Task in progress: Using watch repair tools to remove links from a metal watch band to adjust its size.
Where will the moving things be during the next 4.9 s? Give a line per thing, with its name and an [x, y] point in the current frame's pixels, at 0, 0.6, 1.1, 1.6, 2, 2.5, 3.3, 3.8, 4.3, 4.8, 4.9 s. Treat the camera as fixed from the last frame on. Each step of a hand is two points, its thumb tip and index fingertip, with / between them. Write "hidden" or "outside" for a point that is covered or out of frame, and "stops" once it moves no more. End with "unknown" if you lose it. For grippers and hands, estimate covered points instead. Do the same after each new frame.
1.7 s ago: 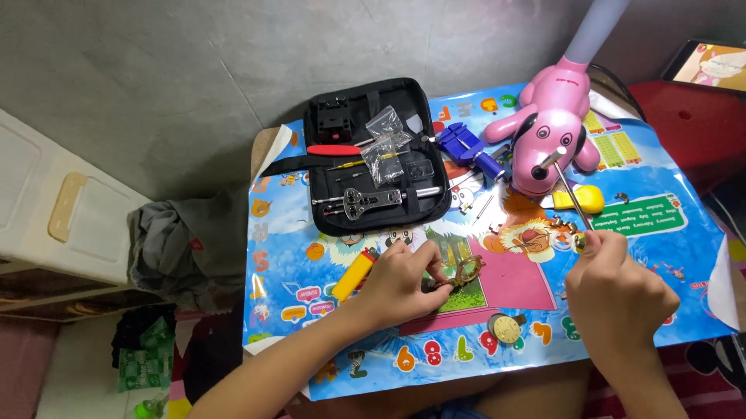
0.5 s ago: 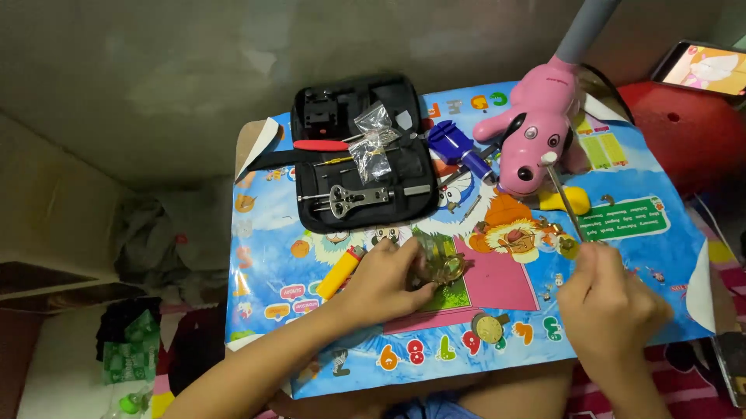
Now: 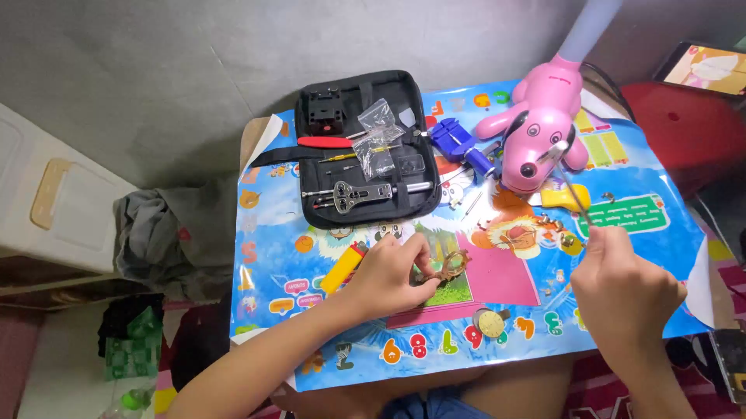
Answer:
small metal watch hammer: [578, 203] [568, 210] [569, 201] [552, 216] [504, 269] [449, 237] stops
gold watch case with metal link band: [449, 268] [447, 266] [447, 266] [442, 267] [433, 250] [437, 256] stops
left hand: [432, 281]/[424, 262] [428, 282]/[421, 261] [429, 285]/[419, 263] [425, 283]/[413, 265] [418, 263]/[403, 250] [422, 271]/[408, 254] [421, 275]/[419, 258] [421, 268]/[418, 249] stops
right hand: [605, 236]/[606, 246] [597, 242]/[597, 248] [591, 242]/[593, 247] [585, 254]/[589, 260] [514, 256]/[515, 242] [457, 254]/[446, 247] [455, 245]/[447, 242] [452, 252]/[449, 246] stops

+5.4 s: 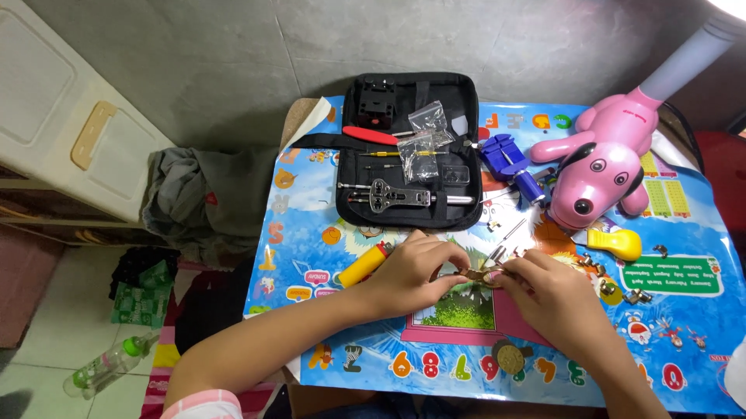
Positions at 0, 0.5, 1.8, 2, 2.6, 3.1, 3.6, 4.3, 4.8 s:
small metal watch hammer: [498, 257] [537, 290] [504, 330] [507, 332] [501, 332] [495, 328] [496, 324] [497, 331] [500, 329]
gold watch case with metal link band: [480, 276] [482, 287] [490, 286] [489, 289] stops
right hand: [501, 282]/[503, 275] [548, 306]/[556, 285] [516, 354]/[518, 344] [518, 356]/[520, 351] [515, 360]/[515, 351] [512, 361]/[510, 352] [515, 359]/[513, 355] [514, 359]/[511, 354] [521, 360]/[511, 354]

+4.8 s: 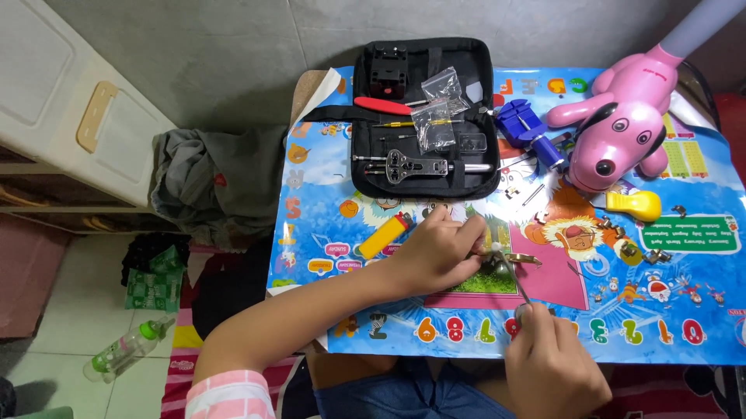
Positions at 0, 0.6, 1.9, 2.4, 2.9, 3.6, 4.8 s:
small metal watch hammer: [521, 292] [528, 295] [562, 308] [516, 307] [535, 308] [516, 302] [526, 304]
left hand: [478, 256]/[479, 240] [478, 253]/[477, 239] [478, 257]/[480, 251] [480, 254]/[480, 248] [479, 254]/[474, 255] stops
right hand: [541, 321]/[531, 316] [541, 313]/[541, 311] [564, 334]/[567, 324] [524, 334]/[528, 327] [546, 337]/[547, 326] [529, 326]/[531, 320] [542, 325]/[540, 320]

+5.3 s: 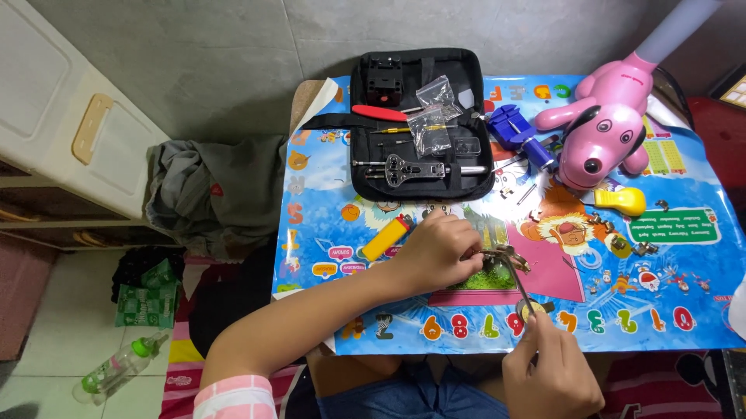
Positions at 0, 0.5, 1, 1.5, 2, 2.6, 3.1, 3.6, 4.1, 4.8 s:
small metal watch hammer: [526, 298] [522, 290] [520, 297] [594, 261] [610, 273] stops
gold watch case with metal link band: [508, 257] [507, 256] [505, 257] [501, 265] [488, 264] [499, 224] [492, 214] [500, 216] [494, 234] [501, 238]
left hand: [479, 255]/[470, 255] [480, 257]/[473, 255] [479, 256]/[471, 254] [484, 254]/[479, 253] [484, 253]/[480, 248] [487, 227]/[478, 234] [469, 224]/[461, 207] [476, 235]/[471, 219] [479, 252]/[481, 240] [489, 241]/[485, 245]
right hand: [541, 322]/[541, 313] [536, 315]/[536, 308] [535, 324]/[534, 314] [603, 288]/[607, 283] [487, 291]/[522, 240] [509, 224]/[512, 253] [501, 220]/[497, 236] [510, 197]/[534, 233] [502, 225]/[527, 240] [640, 227]/[643, 209]

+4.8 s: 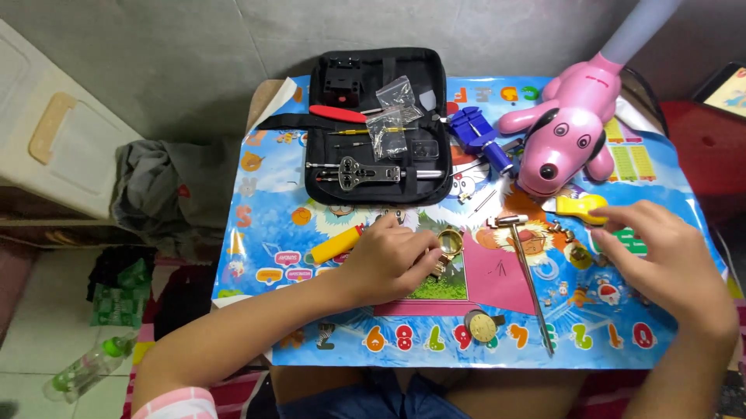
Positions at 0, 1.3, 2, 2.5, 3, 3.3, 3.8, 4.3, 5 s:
gold watch case with metal link band: [446, 247] [451, 253] [439, 262] [438, 252] [446, 251] [446, 249] [445, 250] [444, 250] [441, 257]
left hand: [434, 250]/[431, 253] [442, 254]/[445, 254] [439, 259]/[435, 262] [423, 266]/[412, 266] [428, 295]/[441, 291] [432, 289]/[432, 284] [438, 290]/[434, 277] [439, 282]/[429, 271] [441, 276]/[426, 268]
right hand: [598, 239]/[604, 219] [558, 266]/[552, 254] [453, 266]/[430, 254] [444, 274]/[439, 276] [461, 255]/[458, 249] [464, 255]/[463, 248] [464, 254]/[458, 248] [459, 261]/[456, 249] [453, 263]/[449, 256]

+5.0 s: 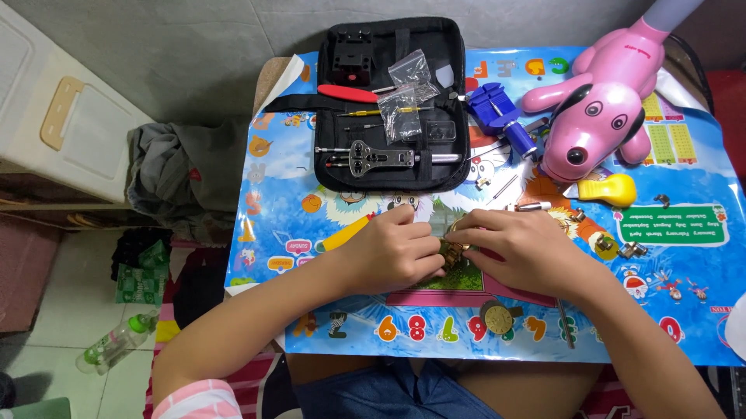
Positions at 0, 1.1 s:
right hand: [465, 252]/[460, 244] [485, 243]/[465, 227]

